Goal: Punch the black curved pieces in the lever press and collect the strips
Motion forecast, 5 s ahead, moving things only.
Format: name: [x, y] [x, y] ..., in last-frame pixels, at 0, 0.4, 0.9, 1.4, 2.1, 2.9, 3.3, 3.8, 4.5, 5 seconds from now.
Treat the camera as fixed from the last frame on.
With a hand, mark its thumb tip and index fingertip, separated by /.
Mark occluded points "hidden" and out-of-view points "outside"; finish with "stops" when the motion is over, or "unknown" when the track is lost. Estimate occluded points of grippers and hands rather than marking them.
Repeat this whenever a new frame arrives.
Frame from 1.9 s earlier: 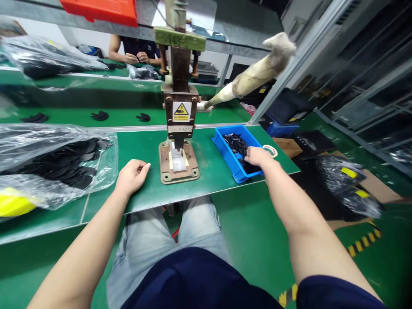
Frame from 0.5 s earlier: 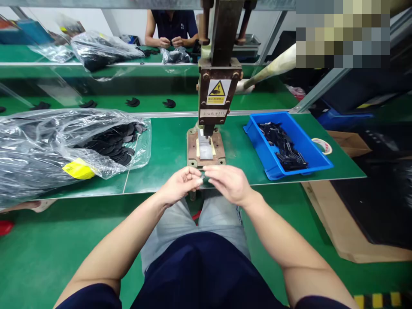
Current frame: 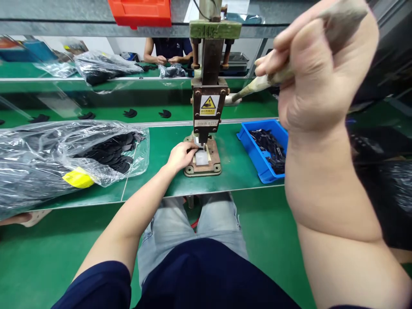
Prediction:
tape-wrapped press lever: [283, 72] [250, 129] [251, 134] [250, 133] [247, 133] [246, 132] [244, 133] [247, 132] [246, 134] [250, 132]
black curved piece: hidden hidden hidden hidden [164, 147] [194, 150] [197, 144] [196, 149] [197, 148] [195, 146]
left hand: [196, 149]/[198, 148] [197, 149]/[200, 150] [146, 136]/[140, 135] [138, 138]/[128, 135] [167, 148]/[165, 151] [195, 146]/[191, 149] [202, 147]/[197, 146] [204, 146]/[200, 146] [204, 145]/[200, 148] [162, 151]/[163, 150]
right hand: [355, 5]/[285, 27] [249, 153]/[251, 161] [244, 163]/[245, 168] stops

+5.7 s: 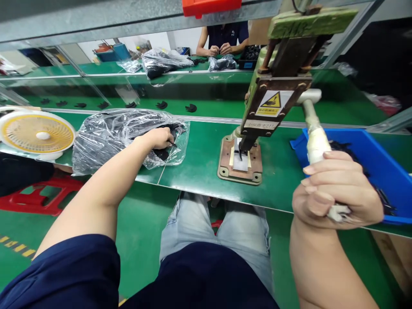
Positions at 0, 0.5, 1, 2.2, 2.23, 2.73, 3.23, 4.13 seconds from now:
tape-wrapped press lever: [318, 144] [316, 145] [315, 145] [316, 145] [315, 145] [317, 145] outside outside
narrow black plastic strip: [241, 154] [241, 154] [241, 154] [241, 154] [241, 154] [241, 154] [236, 156] [232, 184]
black curved piece: [240, 151] [240, 151] [240, 151] [240, 151] [240, 151] [240, 151] [235, 154] [225, 182]
black curved piece: [173, 140] [205, 149] [227, 144] [231, 148] [231, 147] [231, 147] [229, 154] [221, 177]
left hand: [170, 146]/[172, 143] [204, 154]/[205, 151] [231, 148]/[223, 148] [237, 152]/[227, 150] [237, 152]/[227, 150] [237, 152]/[231, 151] [236, 149]/[227, 152] [231, 175]/[215, 176]
right hand: [317, 192]/[306, 193] [315, 192]/[312, 195] [319, 193]/[314, 194] [322, 193]/[312, 196] [321, 193]/[311, 195] [320, 191]/[314, 195] outside [226, 183]/[227, 178]

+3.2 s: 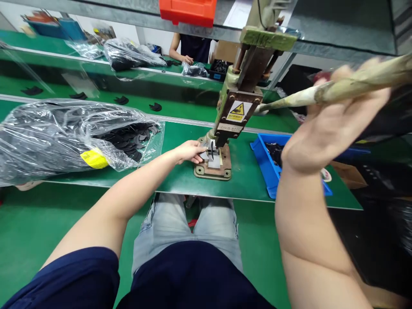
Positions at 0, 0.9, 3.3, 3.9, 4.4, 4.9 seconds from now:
tape-wrapped press lever: [322, 93] [318, 93] [318, 93] [318, 93] [318, 93] [294, 117]
narrow black plastic strip: [212, 154] [210, 178] [187, 111] stops
black curved piece: [212, 152] [204, 176] [187, 110] stops
black curved piece: [205, 153] [198, 174] [186, 110] stops
narrow black plastic strip: hidden hidden hidden [206, 190] [203, 157] [215, 152]
left hand: [211, 148]/[204, 151] [209, 171]/[195, 173] [187, 164]/[189, 165] [206, 195]/[210, 189] [201, 161]/[203, 159] [210, 153]/[214, 153]
right hand: [336, 110]/[372, 72] [205, 178]/[205, 174] unknown

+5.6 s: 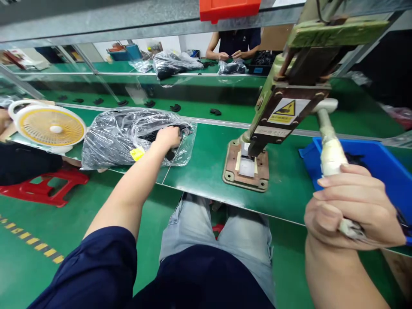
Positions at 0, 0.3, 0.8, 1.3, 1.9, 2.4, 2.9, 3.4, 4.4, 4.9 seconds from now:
tape-wrapped press lever: [333, 154] [333, 155] [334, 155] [338, 160] [342, 160] [345, 159] [335, 155] [333, 154] [339, 159] [333, 159]
black curved piece: hidden hidden hidden [190, 143] [233, 157] [243, 155] [245, 158] stops
black curved piece: hidden hidden hidden hidden hidden hidden hidden hidden [215, 158] [231, 151]
left hand: [184, 140]/[180, 135] [179, 150]/[171, 139] [178, 149]/[172, 136] [194, 145]/[190, 146] [239, 154]/[230, 154] [252, 159]/[244, 155] [244, 157]/[242, 158] [172, 142]/[176, 133] [209, 157]/[213, 157] [232, 156]/[226, 156]
right hand: [322, 205]/[327, 209] [320, 203]/[324, 208] [319, 202]/[322, 207] [318, 203]/[323, 210] [325, 207]/[324, 212] [330, 209]/[323, 211] [318, 203]/[327, 209] [320, 205]/[326, 207] [329, 208]/[324, 210] [327, 206]/[326, 211]

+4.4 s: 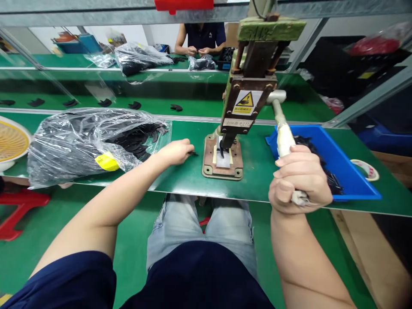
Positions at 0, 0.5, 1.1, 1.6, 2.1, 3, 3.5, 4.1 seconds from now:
tape-wrapped press lever: [285, 139] [276, 139] [266, 139] [265, 136] [285, 117] [332, 74] stops
narrow black plastic strip: [221, 150] [221, 150] [221, 150] [221, 150] [221, 151] [219, 174] [216, 177] [218, 170]
black curved piece: [221, 149] [221, 149] [221, 149] [221, 149] [220, 150] [212, 171] [210, 175] [216, 171]
black curved piece: [193, 153] [207, 144] [216, 144] [216, 145] [215, 149] [208, 166] [209, 177] [206, 165]
left hand: [187, 152]/[190, 152] [208, 148]/[203, 150] [220, 146]/[211, 148] [220, 148]/[214, 149] [218, 147]/[209, 151] [213, 166]/[199, 169] [206, 169]/[199, 167] [206, 165]/[198, 168]

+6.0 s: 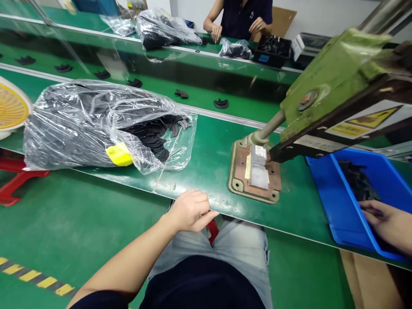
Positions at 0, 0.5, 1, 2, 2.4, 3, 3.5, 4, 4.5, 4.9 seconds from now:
tape-wrapped press lever: hidden hidden hidden hidden hidden [407, 188] outside outside outside outside
narrow black plastic strip: hidden hidden [235, 212] [238, 176] [258, 163] stops
black curved piece: hidden hidden hidden hidden hidden hidden hidden [266, 180] [286, 177] [283, 174]
left hand: [215, 213]/[200, 217] [211, 192]/[209, 190] [240, 228]/[240, 214] [236, 182]/[238, 178] [252, 167]/[256, 166] [223, 143]/[220, 140] [172, 131]/[168, 124] [239, 156]/[225, 158] [262, 161]/[249, 160] [263, 164]/[253, 160]

